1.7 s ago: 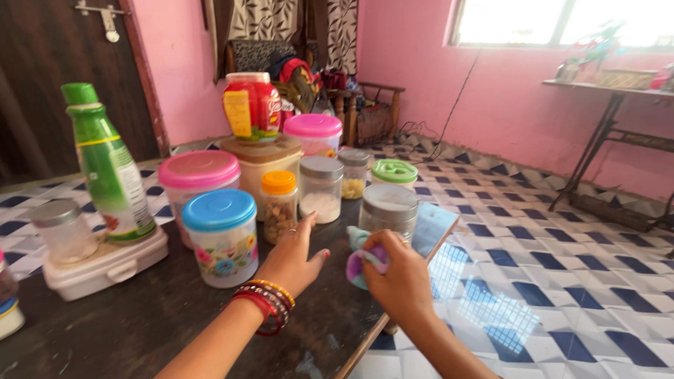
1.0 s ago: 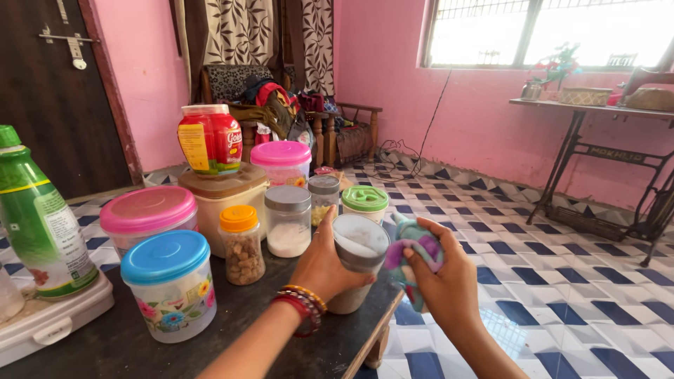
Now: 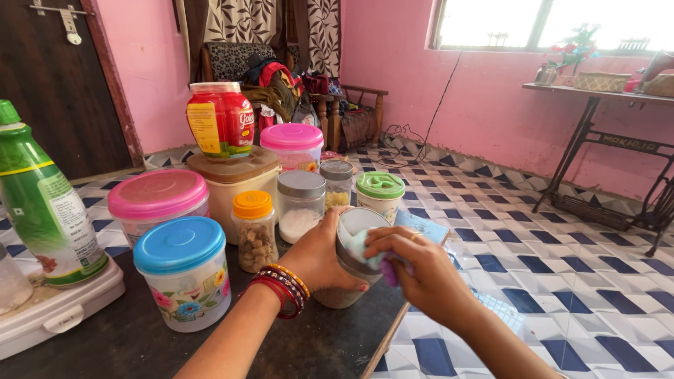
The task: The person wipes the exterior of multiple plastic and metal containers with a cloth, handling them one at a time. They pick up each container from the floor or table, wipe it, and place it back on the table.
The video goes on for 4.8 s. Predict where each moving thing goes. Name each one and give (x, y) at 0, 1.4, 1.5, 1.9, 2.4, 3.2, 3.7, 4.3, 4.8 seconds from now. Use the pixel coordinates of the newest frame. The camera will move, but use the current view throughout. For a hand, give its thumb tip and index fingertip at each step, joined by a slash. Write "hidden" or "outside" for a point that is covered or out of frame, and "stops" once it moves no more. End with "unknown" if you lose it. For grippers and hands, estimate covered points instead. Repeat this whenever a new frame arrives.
blue, purple and pink cloth: (377, 256) (423, 285) (427, 287) (383, 233) (366, 287) (351, 252) (370, 259) (345, 338) (356, 342)
large clear grain jar with silver lid: (353, 260) (335, 281) (329, 276) (353, 268) (345, 252) (330, 242) (325, 250) (337, 257) (313, 271)
left hand: (366, 291)/(349, 208) (366, 252)/(300, 216) (358, 249)/(290, 215) (373, 232)/(324, 209) (359, 222)/(305, 199) (337, 223)/(313, 202) (324, 216)/(310, 196) (338, 228)/(322, 201) (339, 262)/(263, 211)
right hand: (387, 261)/(371, 250) (450, 270)/(450, 253) (454, 271)/(452, 254) (402, 222)/(403, 198) (358, 297)/(379, 258) (338, 254)/(371, 207) (379, 241)/(368, 241) (370, 259)/(344, 260) (348, 308)/(340, 298)

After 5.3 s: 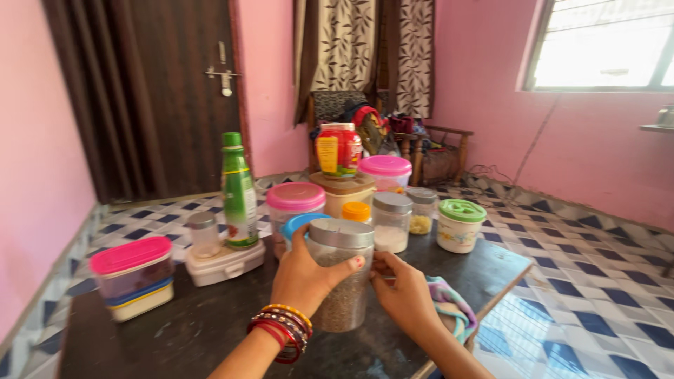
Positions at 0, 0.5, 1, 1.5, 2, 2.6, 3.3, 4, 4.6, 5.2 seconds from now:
blue, purple and pink cloth: (451, 307) (451, 307) (451, 307) (451, 307) (451, 307) (451, 307) (451, 307) (451, 307) (451, 307) (424, 240)
large clear grain jar with silver lid: (340, 276) (224, 276) (227, 280) (252, 276) stops
yellow-lidded jar with red label: hidden hidden hidden hidden hidden outside outside (645, 324) (421, 260) (401, 275)
left hand: (360, 262)/(309, 225) (249, 267)/(183, 238) (249, 273)/(194, 250) (275, 245)/(217, 209) (490, 254)/(474, 222) outside outside (642, 347)/(625, 290) (446, 268)/(413, 223) (415, 291)/(397, 254)
right hand: (371, 274)/(367, 251) (283, 275)/(281, 245) (286, 277)/(288, 242) (302, 271)/(310, 231) (481, 286)/(497, 255) outside outside (618, 315)/(652, 304) (442, 283)/(460, 263) (432, 261)/(429, 247)

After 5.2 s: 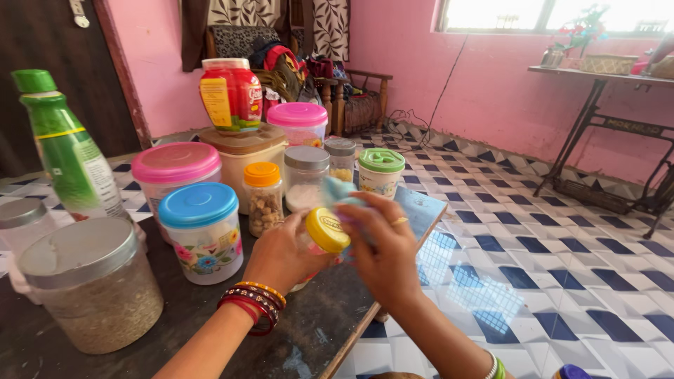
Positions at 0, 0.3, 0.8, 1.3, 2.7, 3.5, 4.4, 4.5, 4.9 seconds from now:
blue, purple and pink cloth: (342, 200) (311, 216) (357, 254) (368, 227) (360, 229) (341, 305) (340, 286) stops
yellow-lidded jar with red label: (316, 244) (323, 251) (317, 243) (338, 233) (336, 230) (317, 243) outside outside outside
left hand: (333, 261)/(312, 219) (339, 278)/(320, 231) (339, 239)/(321, 212) (331, 194)/(334, 185) (326, 196)/(337, 199) (313, 205)/(310, 205) outside outside outside
right hand: (348, 227)/(344, 210) (315, 202)/(313, 199) (370, 216)/(354, 224) (367, 183)/(341, 193) (380, 194)/(365, 188) (340, 266)/(344, 244) outside/(34, 320) outside/(5, 330) outside

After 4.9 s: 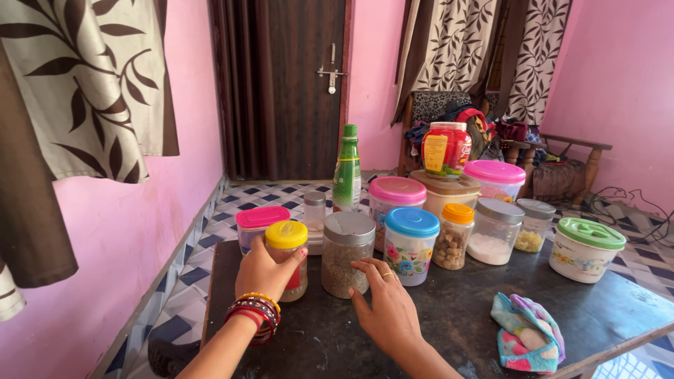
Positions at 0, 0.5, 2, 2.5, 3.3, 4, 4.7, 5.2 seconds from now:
blue, purple and pink cloth: (528, 333) (528, 333) (528, 333) (528, 333) (528, 333) (518, 326) (525, 265) (541, 303)
yellow-lidded jar with red label: (286, 261) (292, 263) hidden hidden hidden (336, 239) stops
orange Bournvita jar with purple lid: hidden hidden outside outside outside (503, 271) (492, 276) (499, 283)
left hand: (304, 250)/(271, 241) (317, 245)/(260, 222) outside outside outside (527, 282)/(501, 242) (512, 290)/(497, 258) (519, 304)/(510, 265)
right hand: (353, 291)/(356, 263) (358, 297)/(363, 269) outside outside outside (516, 309)/(536, 282) (520, 265)/(518, 252) (528, 250)/(516, 263)

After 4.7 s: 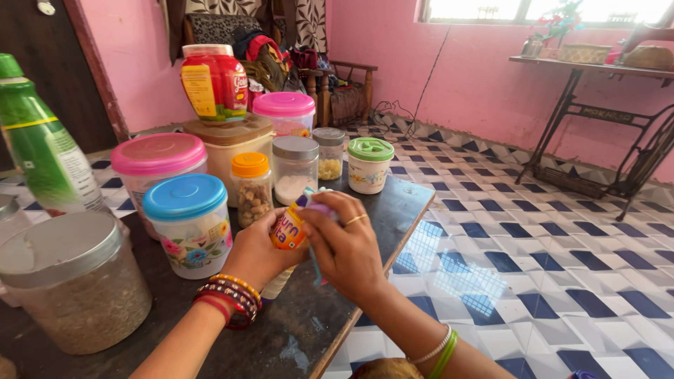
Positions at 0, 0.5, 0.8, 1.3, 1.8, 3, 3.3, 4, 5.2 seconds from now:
blue, purple and pink cloth: (318, 216) (345, 241) (326, 254) (309, 173) (317, 217) (298, 250) (299, 268) (344, 247) (347, 244)
orange Bournvita jar with purple lid: (288, 242) (295, 250) (284, 243) (290, 231) (290, 208) (284, 208) (280, 224) (323, 173) (337, 177)
left hand: (311, 250)/(291, 214) (320, 268)/(304, 219) (302, 239)/(284, 208) (286, 192)/(287, 178) (283, 173)/(288, 170) (272, 172)/(283, 174) (267, 185)/(275, 191) (339, 166)/(310, 149) (429, 223)/(417, 203)
right hand: (307, 227)/(302, 211) (319, 193)/(312, 211) (343, 206)/(323, 218) (296, 193)/(293, 162) (298, 247)/(311, 210) (312, 219)/(315, 200) (309, 226)/(303, 219) (346, 226)/(351, 208) (440, 234)/(449, 224)

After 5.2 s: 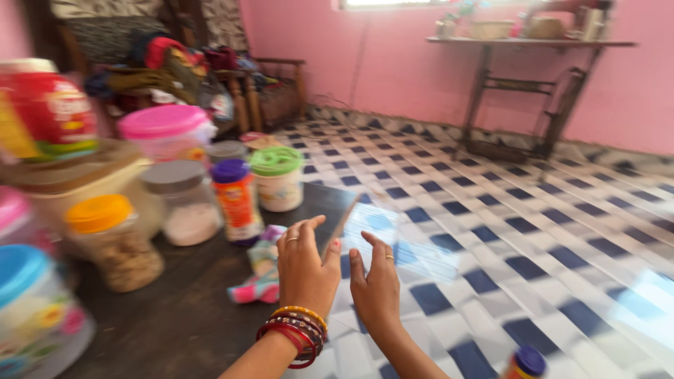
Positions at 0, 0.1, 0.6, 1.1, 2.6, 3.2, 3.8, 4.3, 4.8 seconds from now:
blue, purple and pink cloth: (259, 270) (259, 270) (259, 270) hidden (262, 263) (241, 237) (228, 247) (265, 262) (243, 244)
orange Bournvita jar with purple lid: (524, 365) (524, 365) (530, 372) (521, 374) outside outside outside outside outside
left hand: (335, 243)/(320, 221) (384, 257)/(370, 233) (508, 368)/(504, 343) (497, 373)/(494, 350) (142, 300)/(98, 248) (158, 311)/(114, 248) (162, 335)/(139, 265) (172, 286)/(139, 256) (104, 248)/(151, 237)
right hand: (354, 251)/(365, 235) (392, 273)/(404, 255) (517, 377)/(538, 358) (505, 377)/(526, 355) (209, 282)/(249, 220) (174, 276)/(191, 224) (150, 234)/(179, 236) (246, 234)/(240, 231) (206, 219)/(184, 234)

